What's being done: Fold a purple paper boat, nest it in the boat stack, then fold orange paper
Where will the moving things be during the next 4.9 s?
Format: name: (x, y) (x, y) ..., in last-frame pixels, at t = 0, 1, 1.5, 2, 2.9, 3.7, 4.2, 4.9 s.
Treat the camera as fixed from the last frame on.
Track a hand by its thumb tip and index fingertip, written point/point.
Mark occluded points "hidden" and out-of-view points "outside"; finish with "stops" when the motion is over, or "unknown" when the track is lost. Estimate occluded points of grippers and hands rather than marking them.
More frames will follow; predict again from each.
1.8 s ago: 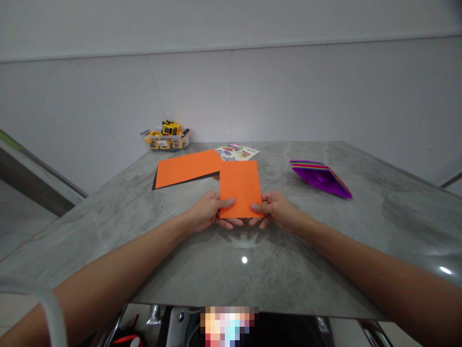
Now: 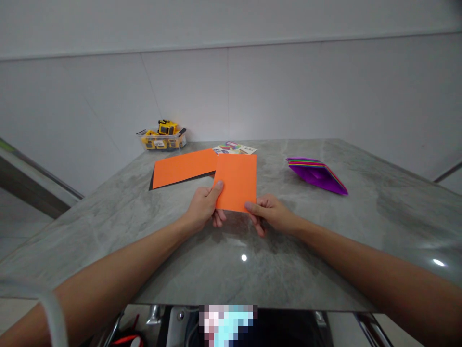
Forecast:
left hand: (224, 182)/(225, 204) (242, 206)/(239, 227) (244, 208)/(237, 226) (243, 217)/(235, 229) (245, 212)/(239, 229) (246, 221)/(235, 233) (246, 226)/(241, 243) (241, 215)/(231, 228)
right hand: (245, 205)/(255, 224) (244, 200)/(248, 216) (244, 197)/(245, 207) (250, 183)/(252, 195) (243, 205)/(248, 222) (243, 203)/(248, 223) (239, 213)/(251, 238) (246, 197)/(252, 217)

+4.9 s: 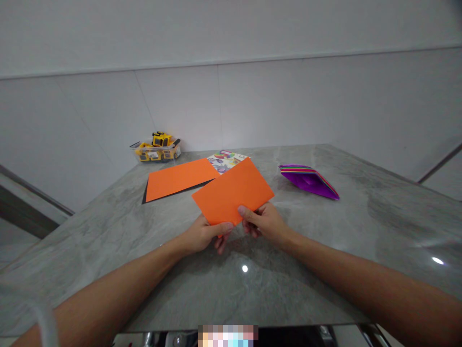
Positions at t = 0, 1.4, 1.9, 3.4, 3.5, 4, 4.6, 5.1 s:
folded orange paper: (234, 194) (237, 251) (224, 233) (223, 226) (223, 227) (226, 221) (228, 215) (230, 221)
left hand: (234, 226)/(225, 240) (232, 223)/(232, 231) (218, 198)/(218, 210) (209, 195)/(210, 209) (209, 196)/(210, 209) (214, 196)/(215, 206) (229, 210)/(232, 207) (232, 220)/(235, 210)
right hand: (239, 207)/(246, 227) (247, 211)/(262, 220) (239, 211)/(243, 226) (230, 228)/(246, 242) (229, 228)/(246, 241) (234, 224)/(240, 231) (236, 222)/(234, 224) (239, 214)/(239, 219)

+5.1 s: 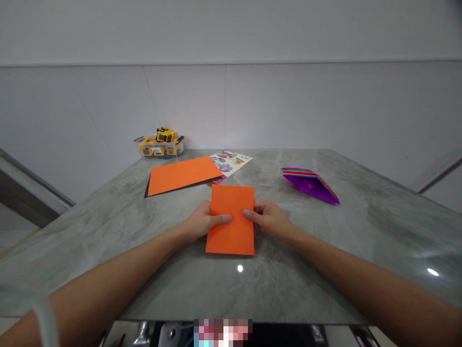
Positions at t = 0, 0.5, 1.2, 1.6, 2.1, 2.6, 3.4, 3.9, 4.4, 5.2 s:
folded orange paper: (232, 220) (231, 226) (228, 238) (226, 243) (228, 235) (225, 249) (227, 242) (223, 242) (229, 249) (228, 234)
left hand: (234, 218)/(236, 210) (233, 224)/(238, 218) (227, 233)/(238, 224) (227, 236)/(237, 229) (229, 215)/(237, 216) (233, 216)/(240, 223) (248, 254)/(261, 227) (229, 231)/(254, 232) (230, 228)/(255, 277) (238, 240)/(248, 235)
right hand: (241, 213)/(240, 219) (244, 205)/(251, 223) (247, 220)/(256, 231) (255, 209)/(273, 228) (249, 211)/(265, 232) (248, 229)/(247, 245) (246, 216)/(243, 244) (245, 216)/(240, 201) (248, 210)/(246, 214) (242, 210)/(238, 209)

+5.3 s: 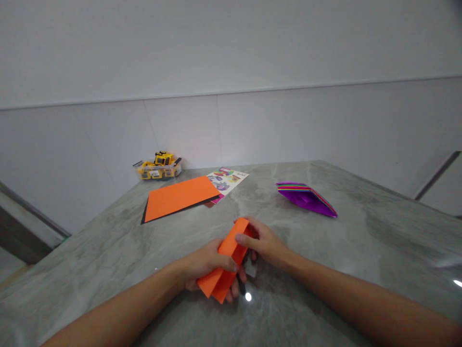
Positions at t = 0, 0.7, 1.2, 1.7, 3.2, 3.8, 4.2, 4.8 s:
folded orange paper: (227, 259) (232, 253) (233, 255) (235, 260) (235, 219) (234, 248) (233, 254) (234, 250)
left hand: (238, 271)/(249, 261) (244, 263)/(250, 252) (244, 281)/(253, 255) (240, 285)/(253, 257) (225, 222)/(222, 212) (235, 251)/(243, 233) (243, 271)/(242, 232) (244, 270)/(241, 232)
right hand: (236, 237)/(235, 229) (238, 232)/(239, 219) (233, 251)/(236, 214) (241, 230)/(238, 223) (243, 226)/(240, 226) (242, 249)/(246, 251) (249, 264)/(246, 251) (247, 237)/(248, 230)

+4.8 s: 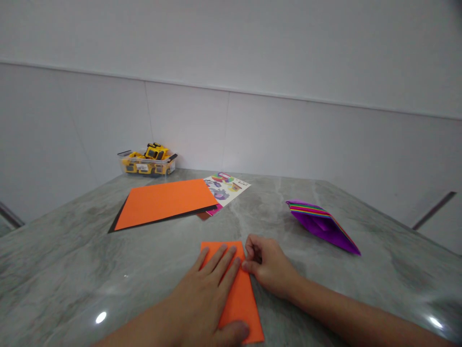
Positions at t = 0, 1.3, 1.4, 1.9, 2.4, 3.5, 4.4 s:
left hand: (247, 331)/(243, 263) (245, 327)/(241, 263) (246, 323)/(242, 263) (246, 326)/(242, 264) (246, 320)/(241, 256) (248, 324)/(242, 260) (244, 317)/(243, 259)
right hand: (248, 268)/(252, 260) (247, 256)/(245, 253) (249, 257)/(245, 255) (253, 261)/(245, 257) (251, 268)/(239, 261) (252, 277)/(242, 272) (255, 280)/(245, 277)

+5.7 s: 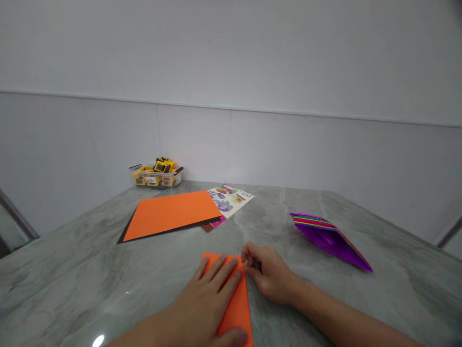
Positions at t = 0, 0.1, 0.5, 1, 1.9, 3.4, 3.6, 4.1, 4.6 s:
right hand: (254, 272)/(244, 266) (255, 274)/(243, 266) (253, 272)/(240, 265) (252, 268)/(241, 260) (251, 263)/(237, 251) (251, 263)/(239, 256) stops

